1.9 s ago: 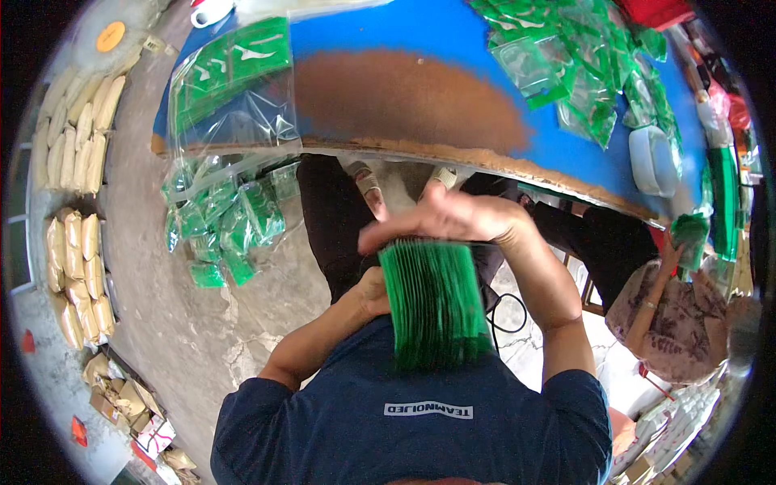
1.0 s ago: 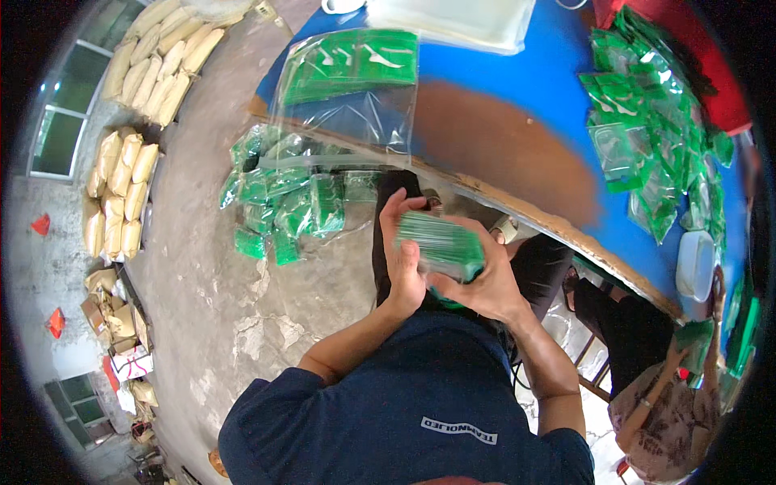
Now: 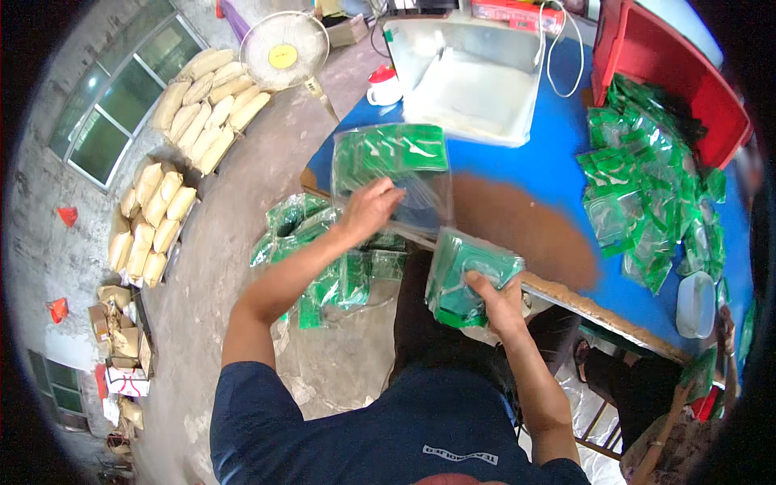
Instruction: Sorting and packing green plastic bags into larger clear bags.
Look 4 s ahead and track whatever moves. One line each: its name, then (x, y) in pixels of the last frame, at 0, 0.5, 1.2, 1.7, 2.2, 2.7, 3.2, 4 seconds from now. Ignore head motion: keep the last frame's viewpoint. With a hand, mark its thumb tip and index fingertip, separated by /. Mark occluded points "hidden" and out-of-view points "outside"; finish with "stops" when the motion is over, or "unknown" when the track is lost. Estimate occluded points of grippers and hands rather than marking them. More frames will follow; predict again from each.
stack of small green plastic bags: (470, 279) (480, 244) (461, 238) (458, 222) (455, 207) (452, 192) hidden hidden
large clear zip bag with green bags inside: (392, 172) (401, 181) (402, 188) (412, 196) (457, 219) (463, 213) (486, 228) (504, 212)
left hand: (397, 204)/(403, 192) (438, 197)/(437, 190) (461, 198)/(459, 194) (494, 168)/(491, 166) (461, 158)/(449, 129) (424, 190)/(426, 163) (447, 212)/(440, 174) (459, 184)/(452, 158)
right hand: (470, 271)/(478, 250) (477, 228)/(478, 216) (464, 209)/(451, 214) (451, 162)/(436, 172) (485, 183)/(470, 180) (487, 162)/(441, 160) (477, 231)/(477, 238) (527, 229)/(539, 198)

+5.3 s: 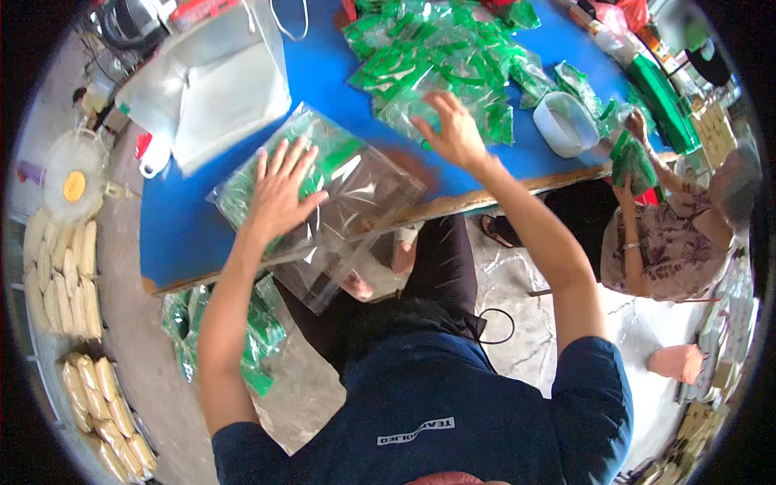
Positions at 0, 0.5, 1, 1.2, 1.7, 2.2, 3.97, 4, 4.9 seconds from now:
large clear zip bag with green bags inside: (318, 192) (226, 218) (214, 222) stops
left hand: (323, 194)/(314, 148) (230, 240)/(230, 190) (452, 249)/(451, 174) (482, 267)/(482, 183) (254, 194)/(264, 228) (283, 254)/(329, 234) (330, 252)/(334, 244) (335, 253)/(338, 245) (327, 271)/(324, 249)
right hand: (413, 130)/(423, 105) (375, 137)/(389, 96) (362, 243)/(343, 191) (339, 233)/(322, 198) (360, 202)/(383, 215) (370, 221)/(368, 177) (366, 212)/(359, 185) (366, 226)/(357, 202) (353, 226)/(353, 212)

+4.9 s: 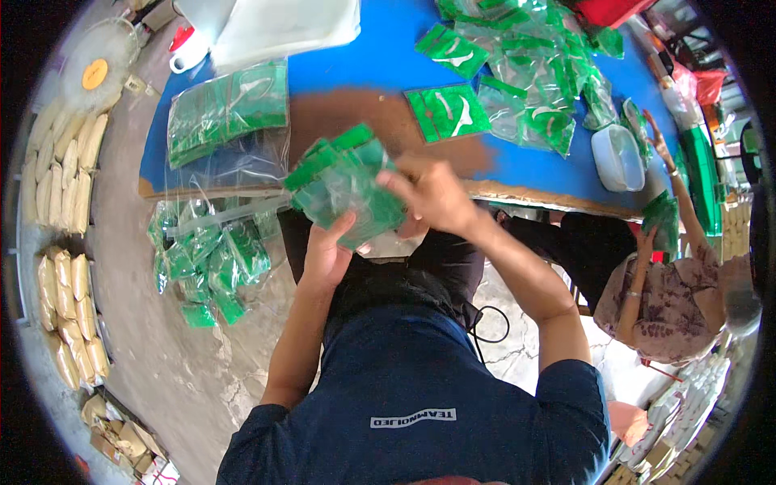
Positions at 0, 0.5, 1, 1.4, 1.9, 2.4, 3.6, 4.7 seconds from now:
stack of small green plastic bags: (347, 188) (368, 194) (381, 195) (416, 255) (325, 206) (364, 180) (353, 196) (371, 191)
single small green plastic bag: (452, 50) (452, 50) (452, 50) (452, 50) (396, 96) hidden hidden hidden
left hand: (344, 216)/(345, 192) (364, 220)/(360, 192) (377, 220)/(379, 197) (391, 248)/(410, 216) (325, 235)/(322, 208) (351, 211)/(363, 196) (347, 230)/(349, 210) (362, 226)/(366, 201)
right hand: (389, 177)/(391, 162) (436, 149)/(442, 134) (484, 144)/(513, 118) (457, 209)/(455, 198) (391, 150)/(413, 96) (453, 113)/(475, 75) (478, 50)/(510, 37) (429, 199)/(432, 166)

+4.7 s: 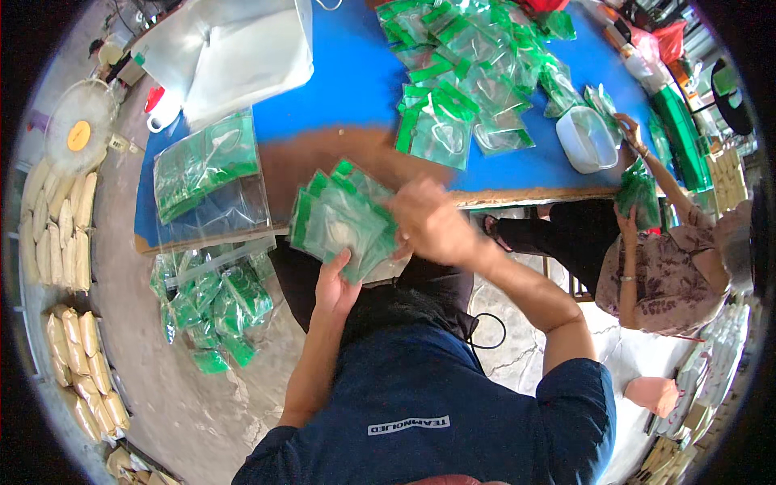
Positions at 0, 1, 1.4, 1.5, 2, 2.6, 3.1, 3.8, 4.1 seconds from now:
stack of small green plastic bags: (346, 222) (330, 246) (346, 224) (349, 224) (336, 226) (340, 224) (350, 222) (339, 233) (348, 223)
left hand: (343, 256)/(345, 232) (315, 277)/(333, 246) (343, 253)/(350, 233) (347, 252)/(349, 232) (334, 258)/(342, 234) (329, 264)/(333, 235) (345, 260)/(344, 231) (332, 265)/(339, 235) (339, 255)/(350, 232)
right hand: (400, 220)/(398, 188) (410, 202)/(405, 181) (413, 199)/(415, 175) (408, 202)/(404, 178) (389, 213)/(381, 184) (407, 182)/(415, 175) (454, 135)/(469, 116) (456, 160)/(479, 133) (463, 130)/(473, 116)

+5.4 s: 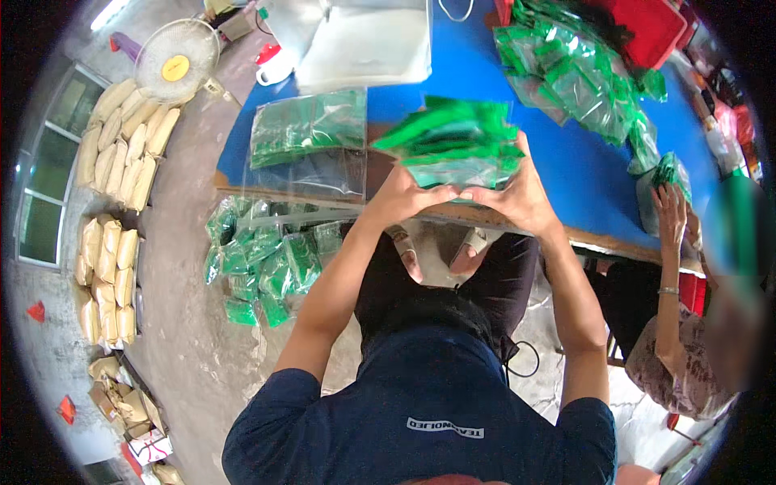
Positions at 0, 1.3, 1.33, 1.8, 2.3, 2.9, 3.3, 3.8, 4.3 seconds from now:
stack of small green plastic bags: (455, 145) (408, 173) (411, 177) (434, 228) (489, 174) (498, 166) (490, 170) (489, 182) (477, 192)
left hand: (453, 194)/(447, 147) (402, 211)/(412, 167) (402, 212)/(410, 169) (383, 231)/(402, 183) (326, 213)/(299, 183) (278, 191)/(276, 185) (300, 185)/(295, 172) (282, 200)/(283, 178) (297, 181)/(298, 172)
right hand: (463, 199)/(491, 134) (488, 174)/(431, 214) (482, 178)/(417, 226) (446, 249)/(453, 208) (489, 207)/(541, 154) (499, 185)/(544, 148) (532, 177)/(502, 165) (528, 189)/(494, 177) (518, 198)/(484, 184)

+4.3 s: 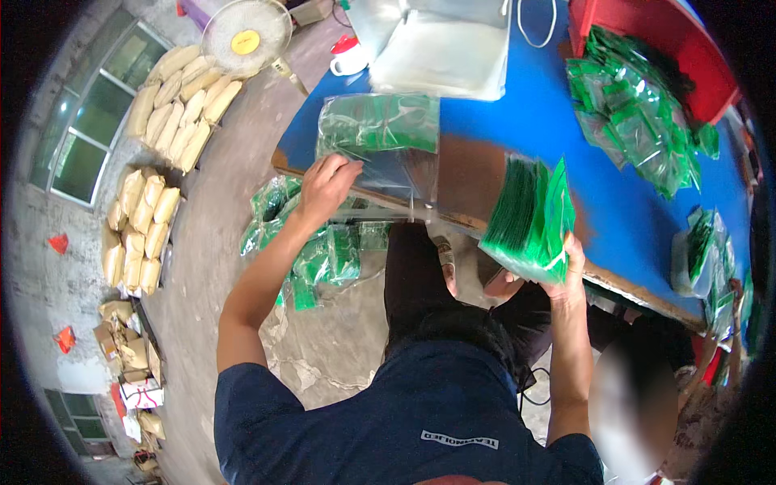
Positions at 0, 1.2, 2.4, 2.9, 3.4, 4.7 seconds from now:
large clear zip bag with green bags inside: (378, 145) (393, 143) (449, 176) (476, 194) (489, 197) (501, 182)
stack of small green plastic bags: (531, 221) (468, 177) (453, 163) hidden hidden hidden
left hand: (357, 174)/(359, 166) (429, 166)/(428, 161) (393, 126)/(413, 122) (440, 164)/(442, 124) (443, 189)/(444, 128) (425, 256)/(414, 246)
right hand: (569, 234)/(538, 214) (479, 163)/(474, 162) (464, 152)/(500, 150) (462, 206)/(510, 170) (520, 187)/(530, 177) (445, 268)/(444, 255)

